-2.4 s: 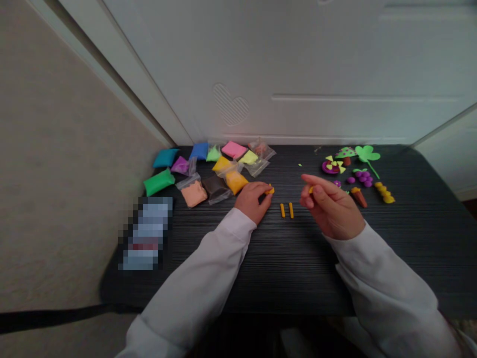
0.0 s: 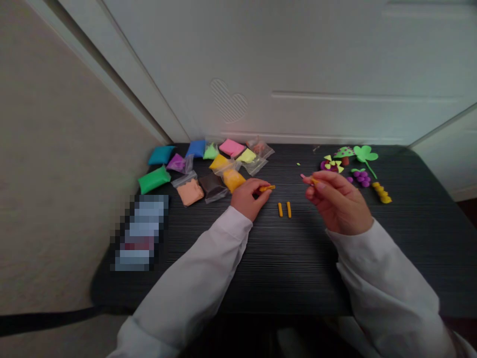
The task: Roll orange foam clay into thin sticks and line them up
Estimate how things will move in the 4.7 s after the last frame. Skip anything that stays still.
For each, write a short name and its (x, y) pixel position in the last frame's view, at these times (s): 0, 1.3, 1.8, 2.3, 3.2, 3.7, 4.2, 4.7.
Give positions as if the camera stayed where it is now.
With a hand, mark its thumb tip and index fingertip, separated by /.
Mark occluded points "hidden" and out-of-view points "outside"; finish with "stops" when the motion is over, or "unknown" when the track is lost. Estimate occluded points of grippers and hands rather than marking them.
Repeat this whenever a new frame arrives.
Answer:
small orange clay piece: (313, 182) hidden (253, 279) (264, 275) hidden hidden (286, 249) (280, 252)
left hand: (271, 191)/(271, 187) (276, 202)/(279, 180) (212, 225)/(259, 191) (253, 219)/(290, 212) (288, 273)/(286, 247) (251, 234)/(252, 228) (254, 240)/(258, 234) (259, 242)/(263, 238)
right hand: (320, 184)/(321, 175) (301, 203)/(307, 203) (265, 326)/(256, 281) (274, 295)/(261, 279) (291, 284)/(282, 272) (287, 265)/(285, 257) (290, 279)/(282, 246) (287, 288)/(275, 255)

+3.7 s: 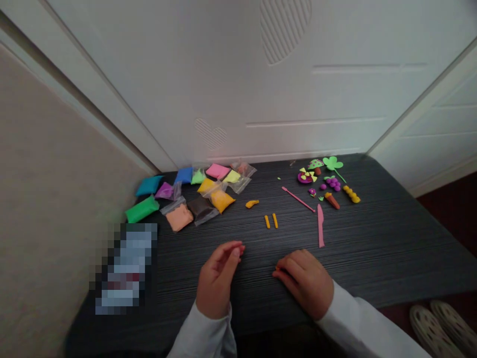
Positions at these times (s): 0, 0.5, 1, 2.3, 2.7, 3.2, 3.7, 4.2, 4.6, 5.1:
small orange clay piece: hidden (276, 259) (271, 263) (264, 270) (263, 265) (263, 258) (262, 259) (262, 256) hidden hidden
left hand: (240, 249)/(242, 244) (244, 255)/(248, 249) (249, 256)/(252, 252) (249, 256)/(254, 253) (249, 257)/(254, 254) (248, 256)/(253, 253) (232, 249)/(238, 245) (219, 246)/(226, 244) (217, 246)/(225, 246) (201, 247)/(211, 245)
right hand: (279, 275)/(277, 268) (284, 290)/(272, 257) (282, 299)/(267, 267) (274, 308)/(261, 268) (272, 300)/(262, 261) (267, 297)/(260, 257) (266, 296)/(259, 256) (265, 294)/(256, 256) (264, 298)/(254, 259) (265, 294)/(256, 256)

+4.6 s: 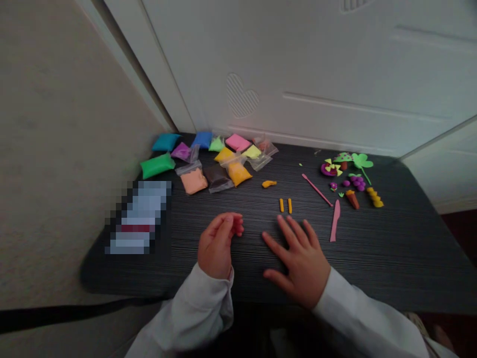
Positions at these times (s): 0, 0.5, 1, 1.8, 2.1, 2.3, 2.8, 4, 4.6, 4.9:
small orange clay piece: hidden hidden hidden hidden (270, 228) (266, 237) (263, 238) (268, 223) (261, 225) (265, 225)
left hand: (232, 216)/(239, 217) (216, 213)/(226, 213) stops
right hand: (268, 274)/(264, 236) (270, 271)/(266, 234) (269, 270)/(265, 233) (269, 268)/(265, 232) (269, 264)/(266, 229) (267, 267)/(263, 231) (265, 265)/(261, 230) (264, 257)/(262, 223) (263, 259)/(261, 225) (272, 252)/(270, 221)

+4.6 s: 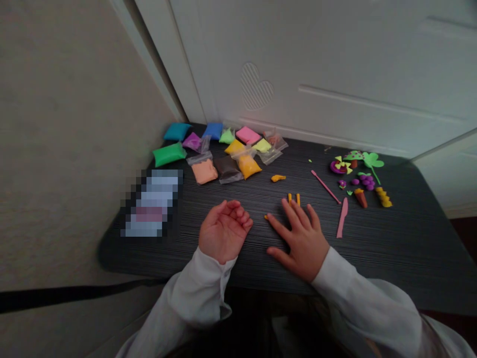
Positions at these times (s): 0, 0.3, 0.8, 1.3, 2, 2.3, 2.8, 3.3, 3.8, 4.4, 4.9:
small orange clay piece: (268, 218) (273, 218) (275, 216) (275, 240) (268, 246) (266, 246) (265, 257) (264, 257) (264, 256) (263, 255) (264, 252)
right hand: (269, 250)/(268, 218) (279, 244)/(278, 215) (281, 223)/(282, 222) (285, 255)/(281, 231) (272, 284)/(264, 245) (270, 288)/(263, 247) (269, 294)/(262, 249) (267, 292)/(261, 249) (270, 285)/(264, 245) stops

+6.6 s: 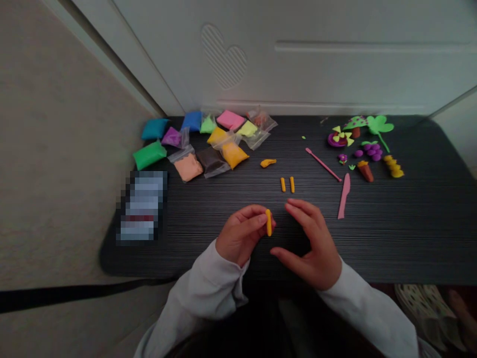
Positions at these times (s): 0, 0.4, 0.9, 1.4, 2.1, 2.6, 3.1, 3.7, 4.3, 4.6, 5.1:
small orange clay piece: (269, 222) (275, 230) (276, 229) (275, 230) (275, 227) (277, 218) (286, 222) (287, 221) stops
left hand: (268, 217)/(268, 214) (278, 225)/(276, 221) (279, 226)/(277, 222) (278, 223)/(281, 221) (278, 221)/(279, 221) (278, 226)/(277, 215) (281, 232)/(282, 208) (275, 231)/(274, 210) (267, 231)/(270, 211) (265, 234)/(271, 212) (267, 237)/(274, 215)
right hand: (276, 250)/(285, 208) (279, 244)/(280, 212) (277, 245)/(279, 215) (277, 244)/(278, 217) (276, 242)/(278, 215) (284, 240)/(286, 211) (291, 229)/(287, 218) (292, 231)/(290, 220) (287, 228)/(286, 214) stops

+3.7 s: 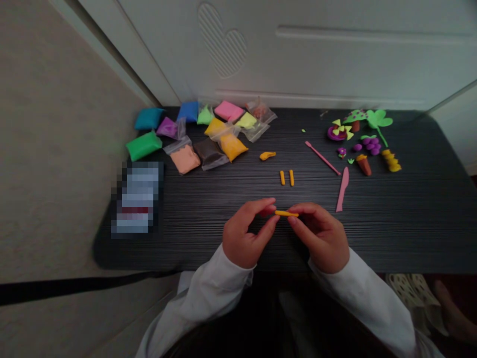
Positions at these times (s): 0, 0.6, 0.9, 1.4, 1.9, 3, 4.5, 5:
left hand: (274, 223)/(275, 201) (267, 223)/(271, 202) (265, 226)/(272, 203) (267, 228)/(275, 205) (270, 233)/(268, 204) (273, 236)/(270, 204) (273, 229)/(260, 199) (274, 230)/(261, 198)
right hand: (291, 222)/(290, 212) (287, 219)/(286, 206) (283, 217)/(285, 205) (284, 217)/(287, 208) (285, 216)/(286, 209) (285, 218)/(286, 210) (287, 221)/(286, 214) (285, 222)/(284, 216)

